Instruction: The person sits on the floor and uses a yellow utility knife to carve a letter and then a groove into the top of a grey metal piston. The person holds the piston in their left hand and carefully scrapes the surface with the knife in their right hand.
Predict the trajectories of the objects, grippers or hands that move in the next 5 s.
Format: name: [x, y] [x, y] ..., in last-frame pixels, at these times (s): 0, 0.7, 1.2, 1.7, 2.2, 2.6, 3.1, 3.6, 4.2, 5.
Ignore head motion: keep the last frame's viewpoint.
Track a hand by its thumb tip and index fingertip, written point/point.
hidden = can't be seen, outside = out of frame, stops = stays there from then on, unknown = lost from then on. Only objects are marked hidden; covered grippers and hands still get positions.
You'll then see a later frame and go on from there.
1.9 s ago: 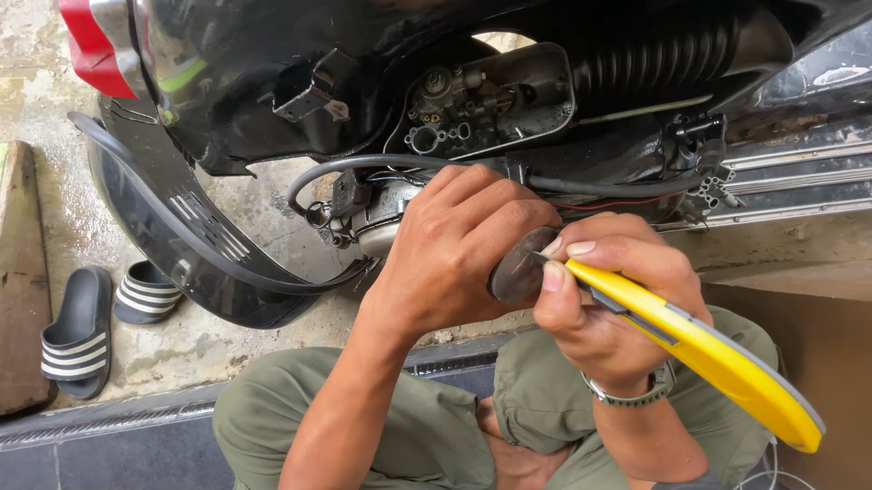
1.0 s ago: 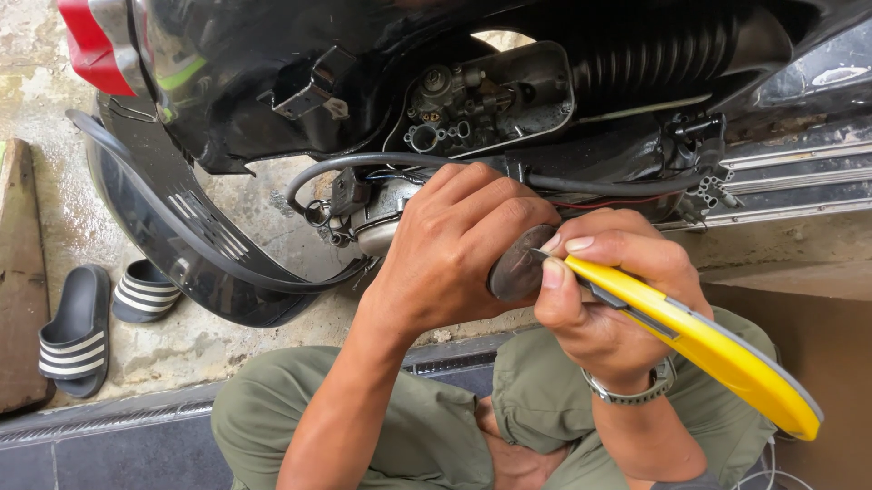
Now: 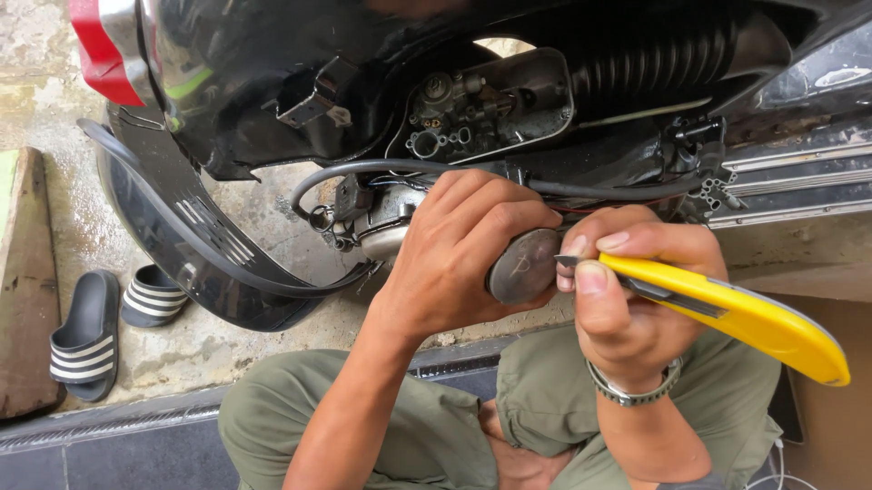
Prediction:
yellow utility knife: [715, 304] [726, 327] [758, 304] [775, 304] [781, 311] [791, 343] [741, 351] [722, 355] [704, 339] [694, 347]
grey metal piston: [525, 267] [541, 242] [544, 225] [552, 236] [553, 240] [544, 257] [545, 240] [540, 239] [529, 262] [529, 265]
left hand: [569, 272]/[552, 218] [558, 243]/[536, 183] [578, 267]/[540, 197] [589, 285]/[495, 280] [595, 292]/[528, 207] [532, 290]/[537, 191] [563, 253]/[519, 190] [570, 272]/[550, 168] [573, 279]/[555, 211] [561, 253]/[554, 219]
right hand: [585, 264]/[623, 249] [582, 263]/[620, 250] [623, 255]/[656, 240] [635, 269]/[666, 246] [630, 275]/[661, 255] [633, 301]/[666, 283] [598, 279]/[632, 266] [577, 276]/[607, 266] [554, 273]/[583, 261] [551, 274]/[580, 266]

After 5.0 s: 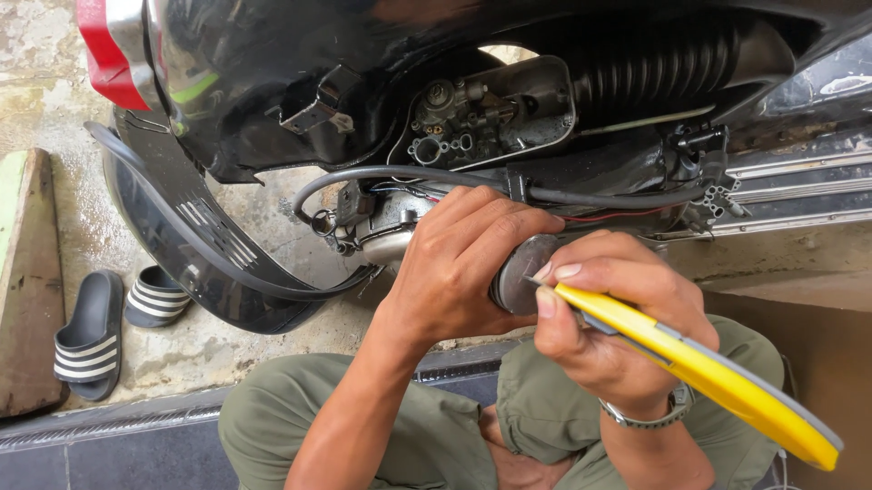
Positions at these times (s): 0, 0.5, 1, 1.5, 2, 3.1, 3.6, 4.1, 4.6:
yellow utility knife: [692, 362] [693, 361] [694, 361] [729, 347] [721, 374] [693, 353] stops
grey metal piston: [527, 275] [529, 275] [527, 276] [532, 271] [543, 252] [533, 242] stops
left hand: [559, 263]/[553, 229] [553, 266]/[552, 230] [555, 268]/[553, 232] [582, 309]/[551, 218] [573, 271]/[538, 202] [559, 253]/[523, 197] [556, 247]/[519, 200] stops
right hand: [548, 285]/[579, 277] [548, 282]/[579, 277] [548, 287]/[579, 279] [586, 283]/[627, 270] [578, 282]/[614, 277] [558, 272]/[585, 267] stops

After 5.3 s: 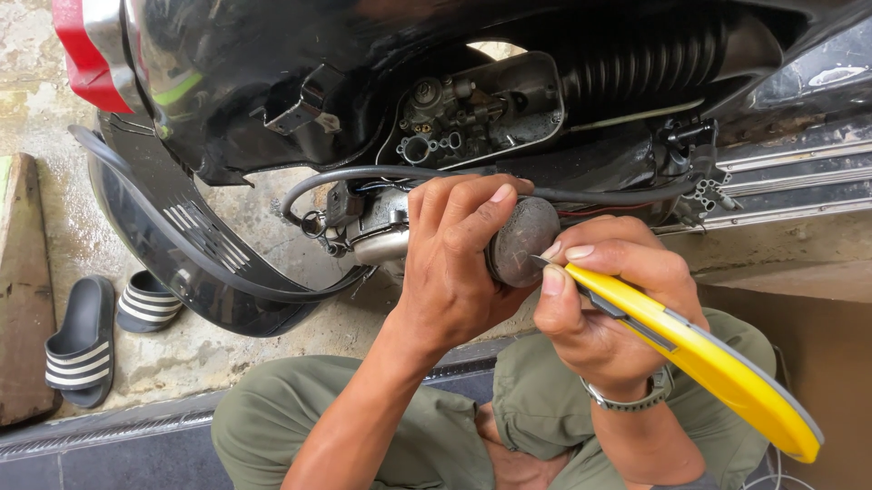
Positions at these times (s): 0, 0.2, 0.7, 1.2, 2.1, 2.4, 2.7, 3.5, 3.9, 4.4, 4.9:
right hand: [559, 262]/[586, 255] [559, 262]/[588, 256] [563, 263]/[592, 256] [557, 268]/[591, 262] [544, 278]/[567, 272] stops

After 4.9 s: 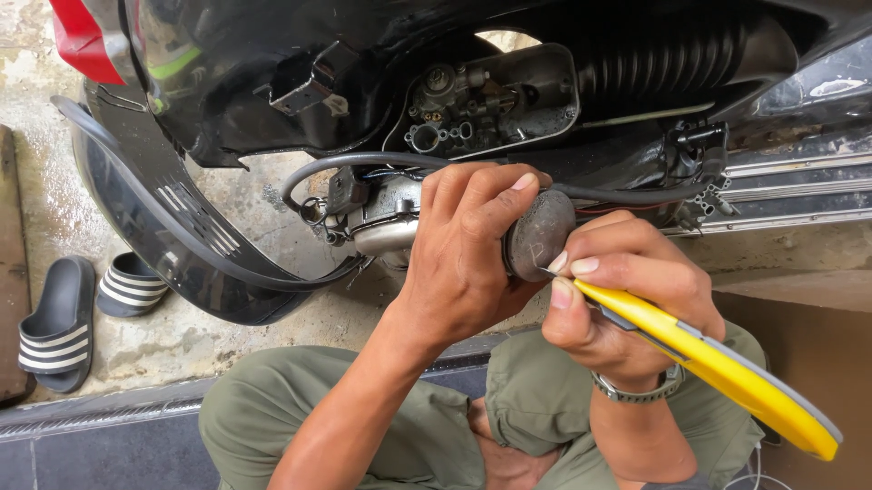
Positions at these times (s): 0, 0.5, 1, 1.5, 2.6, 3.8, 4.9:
yellow utility knife: [702, 357] [698, 361] [698, 360] [701, 360] [708, 352] [711, 334] [725, 323]
right hand: [565, 273]/[587, 267] [564, 276]/[588, 271] [561, 274]/[582, 271] [562, 276]/[583, 274] [567, 268]/[593, 263] [571, 257]/[604, 252] [582, 255]/[617, 245]

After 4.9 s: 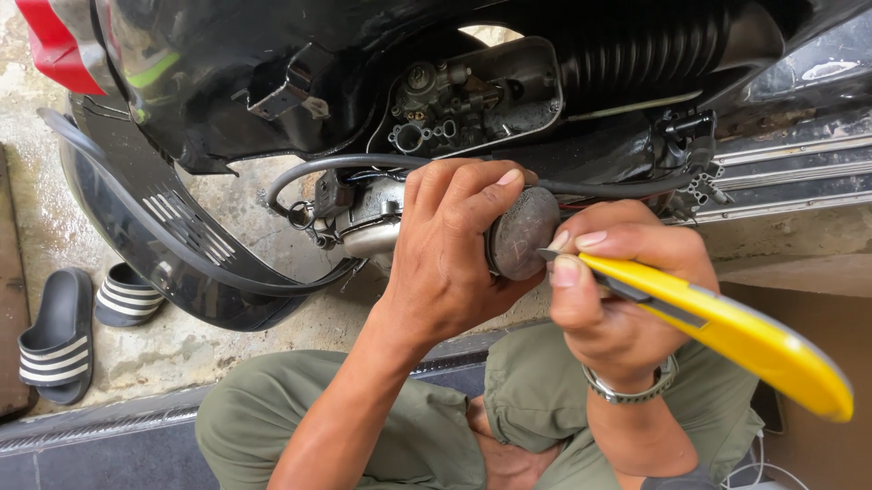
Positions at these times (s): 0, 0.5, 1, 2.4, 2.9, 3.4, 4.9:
yellow utility knife: [711, 317] [714, 370] [700, 354] [690, 337] [689, 339] [690, 336] [688, 346]
grey metal piston: [523, 234] [515, 277] [511, 278] [509, 271] stops
left hand: [556, 244]/[513, 187] [543, 303]/[526, 218] [534, 308]/[526, 226] [517, 302]/[519, 225] [521, 303]/[519, 225] [516, 303]/[519, 227] [525, 301]/[517, 225]
right hand: [566, 252]/[601, 241] [554, 292]/[582, 287] [541, 286]/[568, 276] [537, 274]/[562, 264] [536, 277]/[560, 268] [539, 272]/[563, 263] [536, 279]/[558, 273]

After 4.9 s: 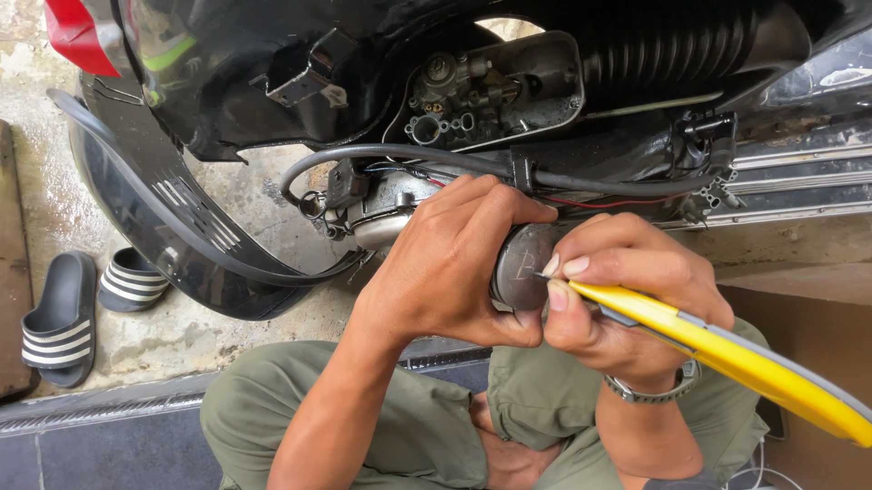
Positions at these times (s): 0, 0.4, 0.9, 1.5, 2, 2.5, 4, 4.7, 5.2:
yellow utility knife: [713, 347] [746, 341] [712, 352] [710, 353] [712, 355] [721, 344] stops
grey metal piston: [526, 267] [540, 270] [534, 243] stops
left hand: [542, 297]/[537, 221] [558, 295]/[548, 220] [579, 257]/[534, 189] [579, 252]/[536, 192] stops
right hand: [557, 275]/[580, 270] [599, 271]/[633, 266] [565, 272]/[591, 267] [566, 271]/[589, 265] [565, 270]/[593, 265] [576, 260]/[607, 258] [571, 263]/[603, 263] [572, 264]/[599, 262] [570, 264]/[595, 263]

